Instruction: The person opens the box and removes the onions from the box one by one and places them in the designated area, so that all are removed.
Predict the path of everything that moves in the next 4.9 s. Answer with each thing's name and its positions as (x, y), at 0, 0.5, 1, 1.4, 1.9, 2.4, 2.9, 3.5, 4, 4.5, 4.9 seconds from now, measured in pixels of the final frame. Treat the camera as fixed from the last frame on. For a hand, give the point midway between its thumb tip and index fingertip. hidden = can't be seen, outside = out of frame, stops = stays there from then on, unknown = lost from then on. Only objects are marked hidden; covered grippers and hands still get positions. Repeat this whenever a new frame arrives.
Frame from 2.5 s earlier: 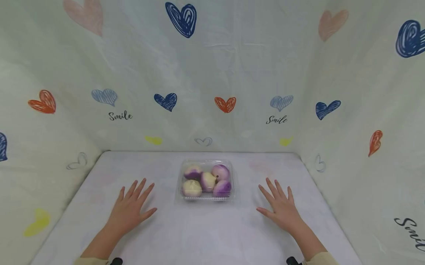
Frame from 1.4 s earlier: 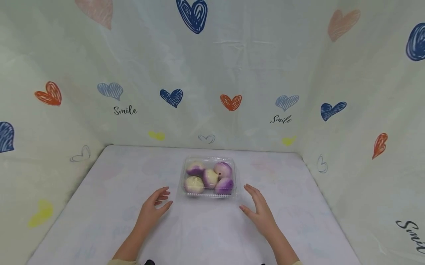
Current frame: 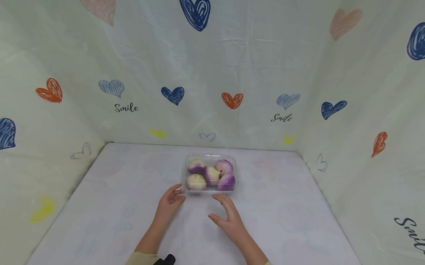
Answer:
clear plastic clamshell box: (211, 174) (215, 177) (218, 178) stops
deep purple peeled onion: (226, 183) (232, 182) (236, 181) stops
white and purple peeled onion: (212, 175) (216, 178) stops
left hand: (181, 193) (188, 198) (196, 202) (194, 200) stops
right hand: (208, 207) (206, 208) (204, 212) (203, 212) (200, 209) stops

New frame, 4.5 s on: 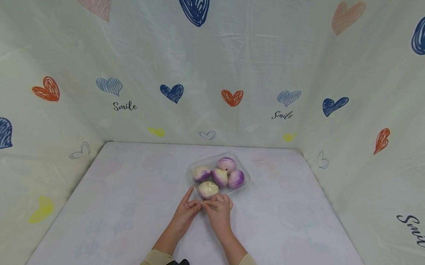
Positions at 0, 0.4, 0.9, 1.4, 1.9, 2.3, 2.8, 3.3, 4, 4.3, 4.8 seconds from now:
clear plastic clamshell box: (218, 177) (218, 177) (216, 177) (211, 178) (205, 179) (203, 177) (202, 175) (199, 175) stops
deep purple peeled onion: (236, 179) (236, 179) (233, 180) (228, 183) (222, 187) (217, 187) (214, 186) (210, 187) (205, 190) stops
white and purple peeled onion: (219, 177) (219, 177) (217, 177) (212, 179) (207, 179) (204, 177) (203, 174) (201, 174) stops
left hand: (194, 198) (194, 198) (190, 199) (182, 198) (173, 192) (168, 187) (165, 185) (166, 191) (182, 202) (190, 205) (199, 208)
right hand: (199, 206) (199, 205) (198, 206) (210, 204) (218, 202) (221, 202) (220, 202) (214, 204) (206, 207) stops

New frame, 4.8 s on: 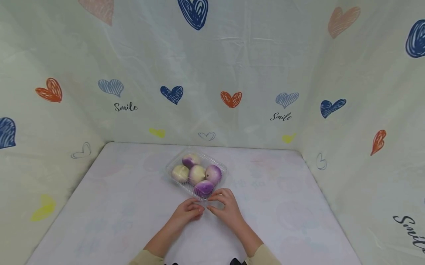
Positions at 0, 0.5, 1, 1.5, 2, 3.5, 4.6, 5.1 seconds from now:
clear plastic clamshell box: (197, 175) (196, 175) (196, 175) (196, 175) (196, 175) (192, 180) (181, 187) (180, 189)
deep purple peeled onion: (204, 189) (204, 189) (204, 189) (203, 189) (202, 189) (202, 193) (194, 202) (193, 204)
white and purple peeled onion: (197, 174) (197, 175) (196, 174) (197, 174) (196, 175) (193, 179) (183, 188) (181, 191)
left hand: (198, 208) (201, 207) (203, 206) (202, 205) (198, 203) (182, 203) (147, 205) (144, 207)
right hand: (205, 206) (205, 206) (204, 207) (204, 205) (203, 203) (205, 205) (208, 199) (213, 181)

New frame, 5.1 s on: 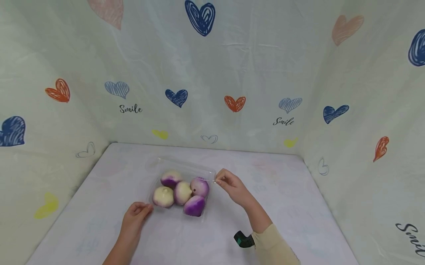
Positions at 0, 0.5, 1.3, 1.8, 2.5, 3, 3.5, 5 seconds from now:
right hand: (214, 184) (219, 166) (216, 152) (217, 149) (213, 148) (211, 153) (209, 160) (197, 185)

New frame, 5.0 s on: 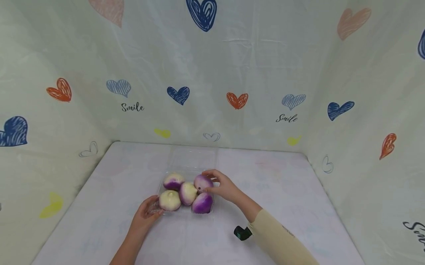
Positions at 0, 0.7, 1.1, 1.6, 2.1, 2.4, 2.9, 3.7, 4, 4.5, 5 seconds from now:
deep purple peeled onion: (203, 203) (202, 203) (202, 203) (202, 203) (204, 195) (208, 190) (217, 186) (230, 178) stops
right hand: (200, 183) (198, 203) (199, 208) (198, 207) (198, 194) (205, 188) (215, 180) (228, 179) stops

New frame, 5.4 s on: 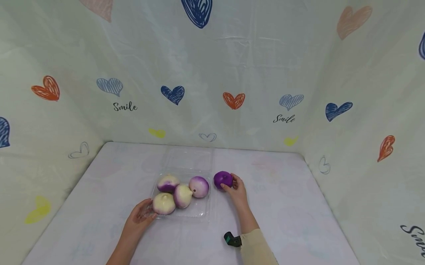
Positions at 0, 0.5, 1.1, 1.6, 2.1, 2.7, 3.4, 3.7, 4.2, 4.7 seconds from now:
right hand: (225, 180) (225, 179) (224, 176) (209, 180) (190, 191) (180, 198) stops

